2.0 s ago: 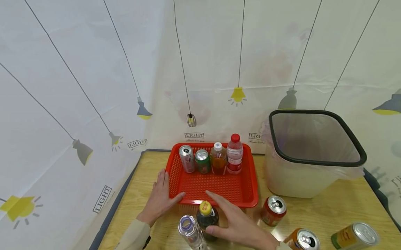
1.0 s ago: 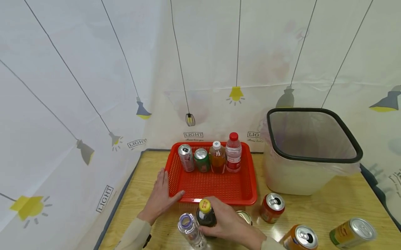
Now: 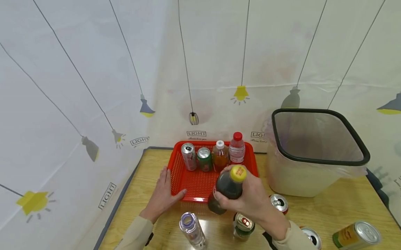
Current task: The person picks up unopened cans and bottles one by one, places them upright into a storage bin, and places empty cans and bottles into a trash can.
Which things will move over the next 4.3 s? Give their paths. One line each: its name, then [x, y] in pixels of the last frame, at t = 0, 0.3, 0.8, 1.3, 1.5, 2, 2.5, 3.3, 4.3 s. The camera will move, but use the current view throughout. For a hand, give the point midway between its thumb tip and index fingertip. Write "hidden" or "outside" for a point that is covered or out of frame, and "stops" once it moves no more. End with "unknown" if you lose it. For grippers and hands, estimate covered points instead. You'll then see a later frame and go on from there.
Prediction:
cola bottle with yellow cap: [227, 189] [234, 169] [235, 160] [236, 164] stops
right hand: [220, 180] [228, 160] [230, 149] [233, 154] [232, 154] [234, 156] [241, 161] [269, 175] [302, 186]

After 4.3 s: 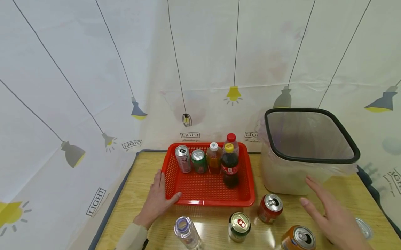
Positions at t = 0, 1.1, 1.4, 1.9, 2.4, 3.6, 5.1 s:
slim yellow and green can: [362, 231] [362, 231] [362, 231] [347, 232] [348, 229] [290, 194] [233, 187]
right hand: [296, 185] [350, 201] [342, 206] [335, 212] [334, 209] [283, 180] [225, 179]

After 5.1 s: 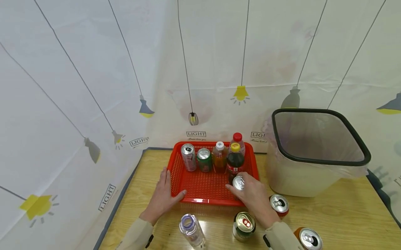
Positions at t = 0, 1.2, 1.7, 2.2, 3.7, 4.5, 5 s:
right hand: [231, 179] [238, 175] [248, 181] [251, 187] unknown

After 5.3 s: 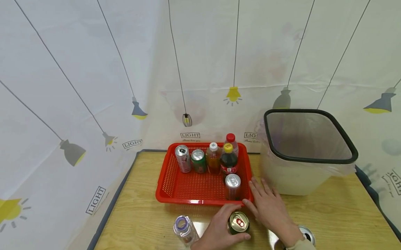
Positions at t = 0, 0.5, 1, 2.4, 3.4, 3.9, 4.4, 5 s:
dark green can with gold top: [238, 226] [239, 226] [239, 227] [231, 226] [185, 175] [198, 174] [205, 175] [209, 179]
left hand: [245, 215] [246, 219] [245, 219] [241, 217] [194, 169] [204, 168] [211, 170] [213, 174]

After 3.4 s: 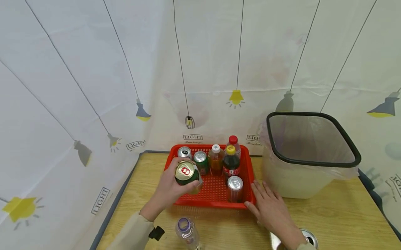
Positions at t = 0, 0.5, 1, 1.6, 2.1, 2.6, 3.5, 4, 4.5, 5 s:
dark green can with gold top: [187, 176] [200, 175] [208, 176] [213, 179] [210, 180] [216, 176] stops
left hand: [196, 169] [207, 170] [213, 171] [216, 175] [211, 180] [213, 178] [205, 178] [194, 180] [175, 179] [163, 184]

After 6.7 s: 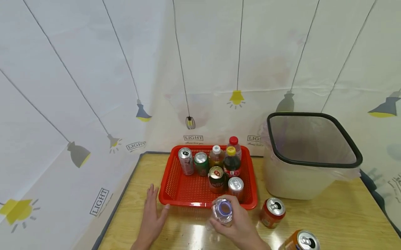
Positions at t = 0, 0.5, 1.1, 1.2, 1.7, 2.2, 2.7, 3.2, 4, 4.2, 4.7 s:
clear plastic bottle with purple neck ring: [222, 213] [291, 203] [358, 152] [356, 149] [345, 150] [327, 146] [282, 151] hidden hidden hidden hidden
left hand: [166, 191] [190, 181] [246, 166] [256, 160] [276, 145] [277, 146] unknown
right hand: [215, 206] [286, 192] [355, 143] [352, 140] [340, 140] [323, 139] [320, 136] [337, 159] [313, 210] [305, 216] [293, 223]

